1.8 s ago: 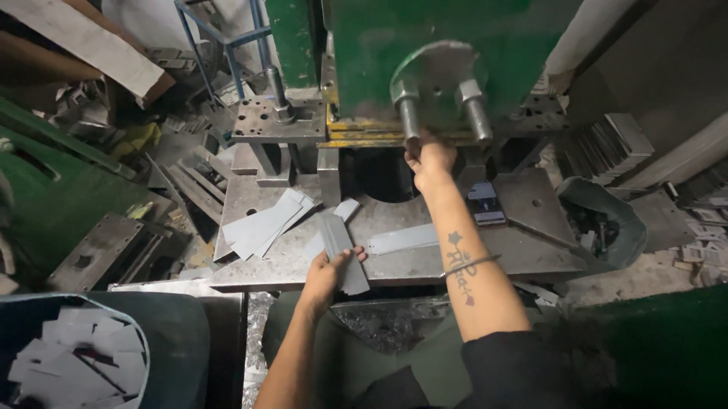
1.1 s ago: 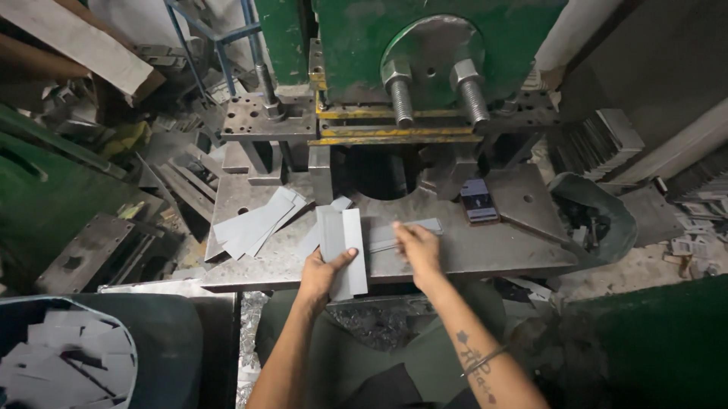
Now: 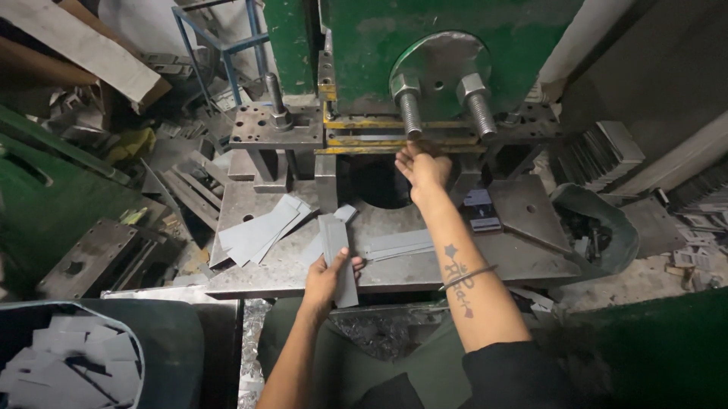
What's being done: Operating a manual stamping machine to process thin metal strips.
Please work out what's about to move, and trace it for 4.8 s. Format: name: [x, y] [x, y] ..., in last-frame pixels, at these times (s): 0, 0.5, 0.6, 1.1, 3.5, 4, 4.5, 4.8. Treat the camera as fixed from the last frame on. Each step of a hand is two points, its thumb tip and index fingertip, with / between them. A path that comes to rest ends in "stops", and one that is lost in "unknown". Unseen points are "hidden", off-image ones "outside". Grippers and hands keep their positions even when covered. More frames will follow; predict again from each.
bunch of grey metal strips: [338, 260] [338, 261] [337, 260] [339, 260] [346, 256] [346, 271] [349, 263] [353, 251]
grey metal strip: [398, 137] [400, 139] [400, 139] hidden [410, 263] [410, 263] [410, 263] hidden
left hand: [344, 250]/[345, 254] [343, 249]/[345, 254] [341, 249]/[344, 254] [343, 248]/[346, 253] [363, 257]/[349, 257] [361, 270]/[348, 273] [362, 266]/[349, 263] [372, 253]/[360, 250]

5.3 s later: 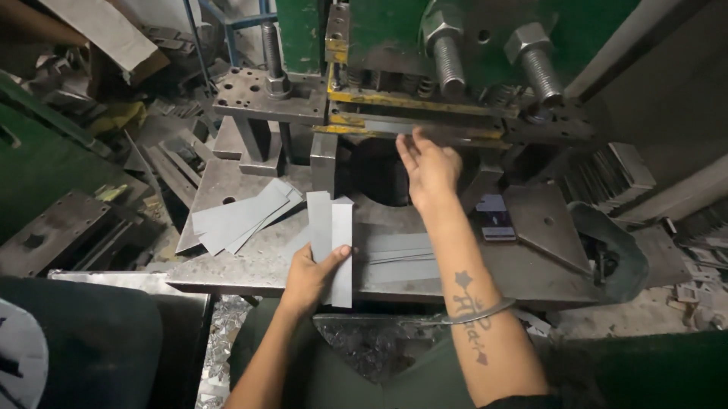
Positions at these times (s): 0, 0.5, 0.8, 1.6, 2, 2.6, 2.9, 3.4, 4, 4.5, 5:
grey metal strip: [416, 130] [414, 122] [415, 126] hidden hidden [420, 275] stops
grey metal strip: hidden hidden hidden hidden hidden [349, 256] [361, 265] [418, 127] stops
left hand: [352, 246]/[340, 252] [350, 244]/[339, 251] [349, 249]/[338, 254] [347, 248]/[340, 250] [344, 246]/[337, 252] [352, 247]/[345, 248] [372, 256]/[357, 256] [338, 232]/[352, 246] [335, 231]/[352, 246] [331, 237]/[354, 242] [346, 240]/[349, 240]
right hand: [418, 133]/[421, 137] [418, 131]/[418, 134] [422, 128]/[422, 138] [424, 130]/[424, 146] [426, 131]/[427, 131] [424, 282]/[421, 292] [368, 269]/[371, 263] [423, 139]/[429, 142] [426, 131]/[425, 143] stops

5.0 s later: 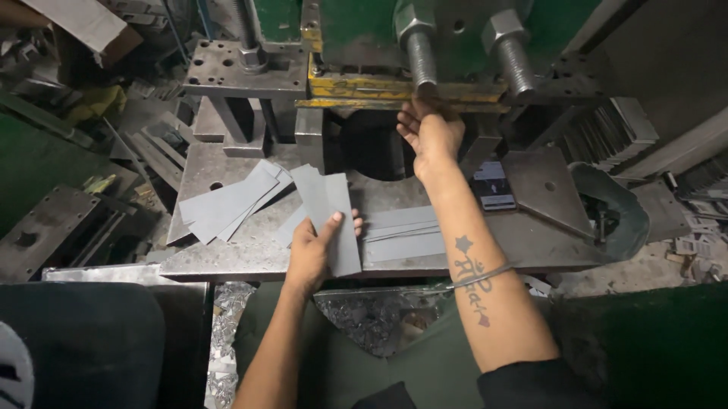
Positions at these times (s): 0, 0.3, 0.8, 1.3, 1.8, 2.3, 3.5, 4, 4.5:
grey metal strip: [406, 89] [405, 90] [422, 246] [407, 244] [407, 244] [407, 244] [407, 244] hidden hidden
grey metal strip: hidden hidden [350, 226] [371, 200] [398, 88] [391, 84] hidden [419, 239] [412, 242]
right hand: [417, 95]/[421, 102] [422, 94]/[424, 99] [427, 248]/[426, 255] [383, 201]/[385, 199] [409, 95]/[411, 99] [417, 91]/[419, 98] [419, 87]/[424, 92] [428, 245]/[431, 247] [359, 231]/[363, 228]

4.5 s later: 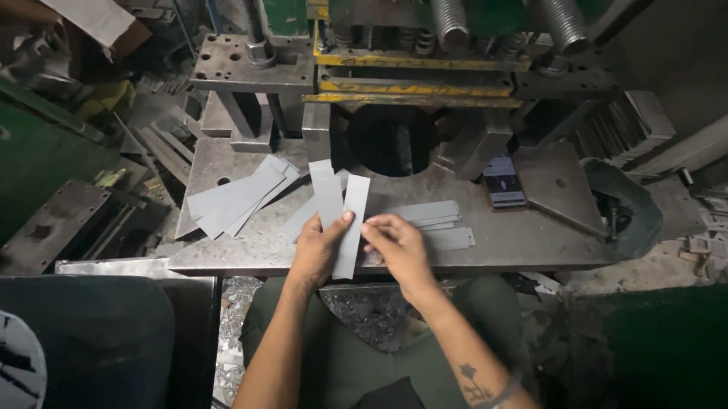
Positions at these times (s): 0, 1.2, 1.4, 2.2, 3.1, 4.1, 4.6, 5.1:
grey metal strip: [351, 226] [410, 83] [408, 85] hidden [422, 244] stops
grey metal strip: hidden hidden hidden hidden [347, 225] [414, 87] stops
left hand: [353, 212]/[348, 218] [327, 200]/[344, 205] [325, 199]/[343, 206] [334, 210]/[342, 200] [344, 211]/[335, 213] [328, 203]/[338, 197] [328, 202]/[340, 196] [322, 202]/[342, 200]
right hand: [365, 229]/[369, 226] [423, 89]/[423, 97] [422, 88]/[425, 99] [427, 90]/[432, 98] [403, 239]/[403, 245] [421, 95]/[420, 97] [429, 86]/[429, 100] [427, 87]/[432, 101]

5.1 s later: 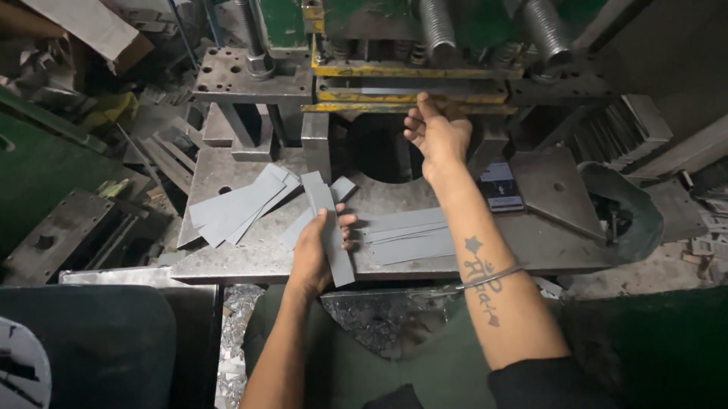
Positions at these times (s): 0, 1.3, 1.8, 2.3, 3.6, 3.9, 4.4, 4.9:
grey metal strip: [407, 91] [423, 249] [411, 246] stops
grey metal strip: hidden [350, 230] [396, 173] [406, 92] stops
left hand: [322, 207]/[342, 204] [345, 220]/[336, 217] [338, 213]/[337, 213] [337, 212]/[337, 209] [327, 208]/[342, 209] stops
right hand: [423, 93]/[428, 106] [417, 242]/[417, 250] [399, 179]/[404, 181] [421, 99]/[423, 104] [426, 91]/[433, 104] stops

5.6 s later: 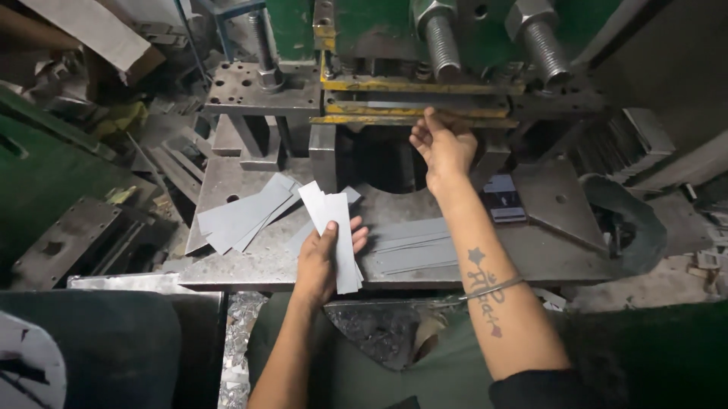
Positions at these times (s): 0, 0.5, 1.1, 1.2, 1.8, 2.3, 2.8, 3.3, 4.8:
grey metal strip: [413, 105] [420, 175] [427, 253] [425, 260] [413, 262] stops
grey metal strip: hidden hidden hidden hidden [411, 160] [405, 108] [409, 108] hidden hidden
right hand: [429, 108]/[436, 120] [435, 112]/[437, 118] [434, 262]/[435, 263] [431, 262]/[431, 267] [413, 170]/[426, 171] [417, 115]/[418, 116] [426, 110]/[426, 118] [427, 115]/[431, 116] [426, 139]/[437, 144]

